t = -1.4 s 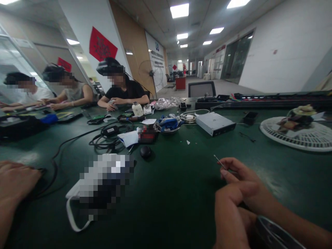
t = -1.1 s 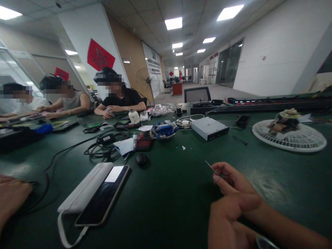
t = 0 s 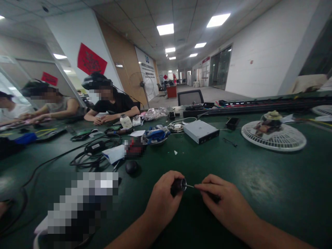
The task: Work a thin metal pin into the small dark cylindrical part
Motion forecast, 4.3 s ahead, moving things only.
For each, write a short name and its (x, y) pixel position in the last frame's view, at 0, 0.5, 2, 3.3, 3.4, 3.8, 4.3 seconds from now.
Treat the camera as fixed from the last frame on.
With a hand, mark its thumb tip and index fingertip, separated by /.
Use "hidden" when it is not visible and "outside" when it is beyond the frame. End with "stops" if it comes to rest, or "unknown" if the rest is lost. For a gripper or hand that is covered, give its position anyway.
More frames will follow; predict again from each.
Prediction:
small dark cylindrical part with metal rim: (179, 185) (181, 188) (185, 185) (189, 202) (190, 202) (189, 199) (176, 182)
thin metal pin tool with dark handle: (204, 191) (205, 195) (208, 188) (207, 202) (207, 202) (207, 199) (203, 189)
left hand: (178, 190)/(184, 181) (181, 192)/(190, 182) (187, 194)/(188, 177) (198, 213)/(198, 201) (198, 212)/(198, 199) (196, 207)/(198, 194) (177, 186)/(178, 179)
right hand: (203, 194)/(191, 191) (204, 196)/(193, 194) (200, 191)/(198, 191) (203, 205)/(202, 197) (203, 205)/(199, 196) (203, 201)/(198, 193) (203, 191)/(196, 192)

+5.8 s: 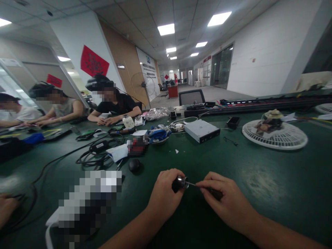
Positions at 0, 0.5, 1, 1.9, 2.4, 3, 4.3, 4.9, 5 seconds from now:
left hand: (181, 186)/(184, 179) (180, 186)/(184, 180) (180, 186)/(184, 181) (181, 185)/(184, 179) (181, 186)/(185, 181) (182, 187)/(185, 181) stops
right hand: (203, 189)/(193, 187) (203, 190)/(192, 189) (203, 188)/(193, 188) (203, 190)/(193, 188) (203, 191)/(192, 190) (203, 189)/(193, 188) (203, 192)/(192, 190) (204, 191)/(194, 191) (204, 192)/(197, 192)

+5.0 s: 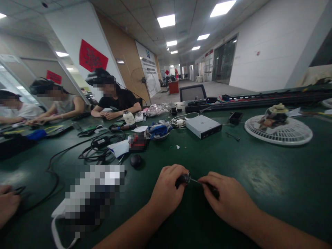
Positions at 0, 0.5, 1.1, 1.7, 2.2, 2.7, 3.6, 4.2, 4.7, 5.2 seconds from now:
small dark cylindrical part with metal rim: (184, 179) (179, 171) (189, 184) (192, 190) (177, 170) (181, 175) (182, 178) (176, 168) (185, 175) (189, 182)
thin metal pin tool with dark handle: (205, 184) (204, 186) (206, 184) (205, 184) (206, 178) (206, 180) (207, 181) (204, 182) (213, 168) (207, 173)
left hand: (183, 182)/(188, 177) (182, 174)/(181, 167) (194, 192)/(196, 180) (198, 196)/(205, 187) (181, 174)/(180, 167) (183, 178)/(184, 171) (183, 180)/(187, 177) (180, 171)/(178, 163) (187, 181)/(188, 171) (191, 188)/(193, 179)
right hand: (206, 186)/(198, 187) (202, 191)/(205, 190) (201, 186)/(196, 186) (200, 190)/(200, 183) (203, 179)/(198, 177) (203, 181)/(195, 178) (204, 184)/(196, 184) (205, 189)/(208, 193) (208, 178)/(210, 180) (203, 180)/(200, 179)

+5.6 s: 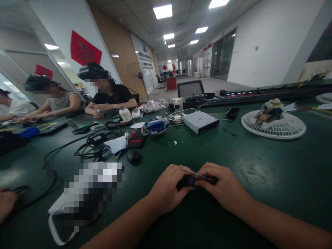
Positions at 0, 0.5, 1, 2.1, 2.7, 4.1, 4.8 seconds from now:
small dark cylindrical part with metal rim: (186, 181) (187, 180) (187, 182) (174, 169) (176, 172) (176, 175) (176, 169)
thin metal pin tool with dark handle: (201, 176) (205, 171) (207, 169) (201, 175) (202, 177) (199, 180) (198, 177)
left hand: (192, 189)/(195, 178) (193, 188)/(197, 176) (193, 190)/(197, 178) (175, 171)/(176, 166) (175, 174)/(179, 171) (175, 172)/(181, 172) (176, 173)/(180, 166)
right hand: (198, 181)/(195, 183) (197, 177)/(196, 181) (197, 181)/(197, 182) (200, 178)/(194, 177) (201, 181)/(195, 179) (199, 184)/(195, 185) (198, 183)/(207, 188)

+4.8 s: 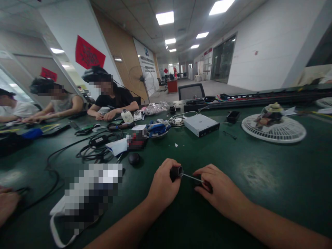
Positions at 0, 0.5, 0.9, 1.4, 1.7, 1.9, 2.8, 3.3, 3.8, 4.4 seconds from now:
small dark cylindrical part with metal rim: (177, 172) (186, 183) (187, 182) (189, 190) (190, 190) (191, 190) (173, 172) (177, 177) (180, 182) (181, 179)
thin metal pin tool with dark handle: (199, 181) (208, 171) (213, 177) (207, 180) (206, 182) (204, 178) (200, 181) (202, 180) (203, 185) (203, 181)
left hand: (176, 176)/(180, 169) (185, 187)/(192, 178) (189, 189)/(195, 179) (193, 194)/(201, 185) (192, 193)/(202, 186) (193, 196)/(203, 183) (173, 174)/(174, 169) (176, 178)/(178, 174) (178, 181)/(181, 177) (179, 181)/(188, 173)
right hand: (199, 186)/(207, 191) (204, 180)/(214, 185) (200, 182)/(218, 189) (201, 188)/(215, 190) (202, 189)/(212, 191) (202, 185)/(212, 189) (201, 185)/(193, 182) (203, 187)/(197, 185) (203, 188)/(196, 187) (203, 184)/(198, 184)

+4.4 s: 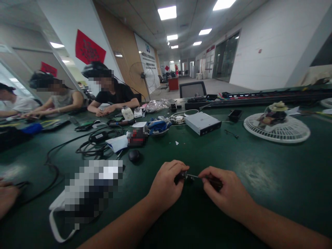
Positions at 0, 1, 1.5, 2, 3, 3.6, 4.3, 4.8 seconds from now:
small dark cylindrical part with metal rim: (182, 177) (182, 172) (189, 180) (192, 186) (177, 169) (178, 173) stops
thin metal pin tool with dark handle: (204, 179) (200, 179) (214, 174) (210, 169) (201, 178) (201, 184) (201, 184) (203, 178)
left hand: (180, 179)/(189, 171) (185, 176)/(190, 165) (194, 188)/(199, 172) (196, 191)/(201, 181) (178, 172)/(179, 166) (178, 175)/(182, 170) (179, 174)/(185, 170) (181, 175)/(187, 170)
right hand: (205, 183)/(200, 182) (203, 186)/(207, 193) (204, 182)/(220, 187) (201, 183)/(216, 184) (201, 181)/(190, 177) (202, 186)/(190, 180) (202, 186)/(189, 178) (204, 182)/(192, 175)

